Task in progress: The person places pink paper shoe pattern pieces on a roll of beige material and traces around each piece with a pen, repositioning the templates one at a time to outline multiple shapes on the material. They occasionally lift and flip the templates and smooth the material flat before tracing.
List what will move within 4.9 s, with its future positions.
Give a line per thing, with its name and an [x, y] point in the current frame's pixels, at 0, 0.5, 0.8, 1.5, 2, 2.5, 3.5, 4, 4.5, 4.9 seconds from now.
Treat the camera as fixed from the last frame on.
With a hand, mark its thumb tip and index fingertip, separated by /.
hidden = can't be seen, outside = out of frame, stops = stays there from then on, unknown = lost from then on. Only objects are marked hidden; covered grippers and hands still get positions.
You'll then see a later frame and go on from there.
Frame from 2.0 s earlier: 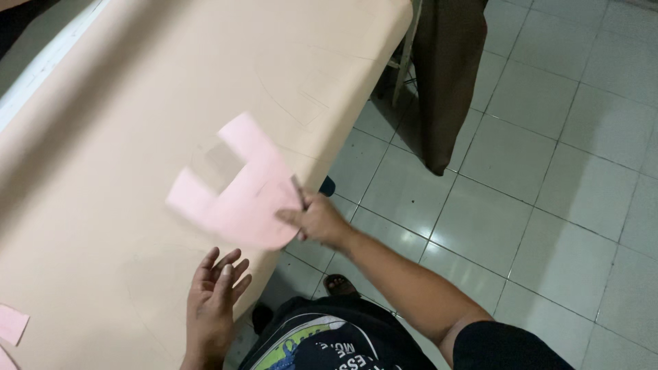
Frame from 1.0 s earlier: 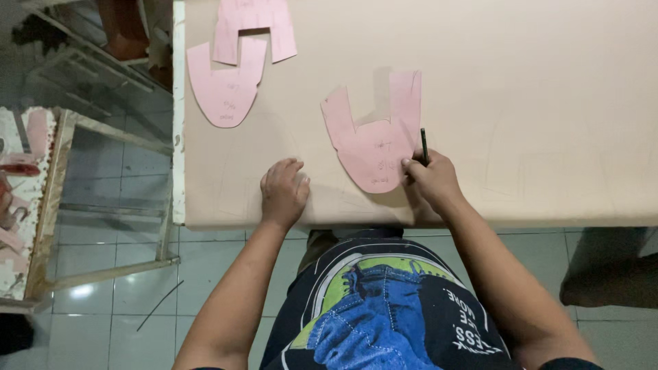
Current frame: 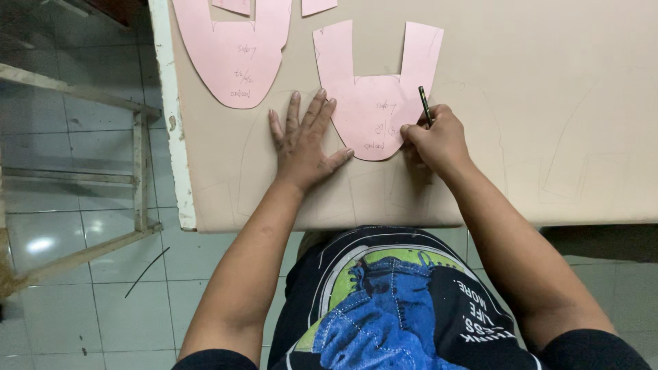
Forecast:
dark green pen: [426, 107] [420, 103] [416, 105] [451, 37] [450, 36] [453, 34] [454, 37] stops
left hand: [351, 157]/[332, 102] [349, 159]/[329, 100] [345, 155]/[328, 98] [360, 162]/[332, 106] stops
right hand: [406, 128]/[421, 122] [405, 127]/[423, 120] [402, 129]/[422, 122] [427, 86]/[445, 18] [425, 88]/[444, 22] [427, 83]/[448, 19] [428, 82]/[445, 19] [429, 84]/[447, 24] stops

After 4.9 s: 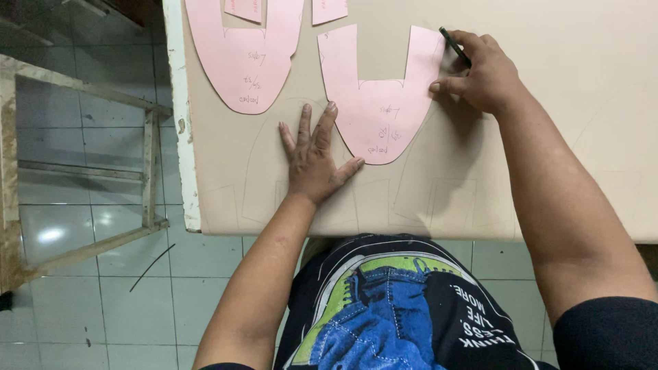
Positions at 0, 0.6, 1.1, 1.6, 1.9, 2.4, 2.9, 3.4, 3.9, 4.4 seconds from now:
pink U-shaped paper shoe pattern: [380, 101] [381, 101] [381, 98] [382, 96] [382, 103] [385, 97] [394, 100] stops
dark green pen: [455, 47] [455, 49] [455, 48] [433, 35] [341, 93] [332, 104] [319, 40] outside outside outside
left hand: [362, 165]/[333, 109] [362, 163]/[353, 124] [364, 162]/[354, 123] [366, 146]/[361, 123] [378, 150]/[373, 138] [393, 142]/[388, 120] [379, 101]/[373, 89] [373, 97]/[360, 72] [371, 114]/[359, 73] [380, 153]/[366, 96]
right hand: [430, 92]/[449, 32] [429, 92]/[447, 33] [432, 89]/[448, 31] [412, 64]/[427, 39] [335, 102]/[342, 99] [325, 113]/[337, 108] [300, 47]/[313, 44] outside outside [369, 1]/[376, 6]

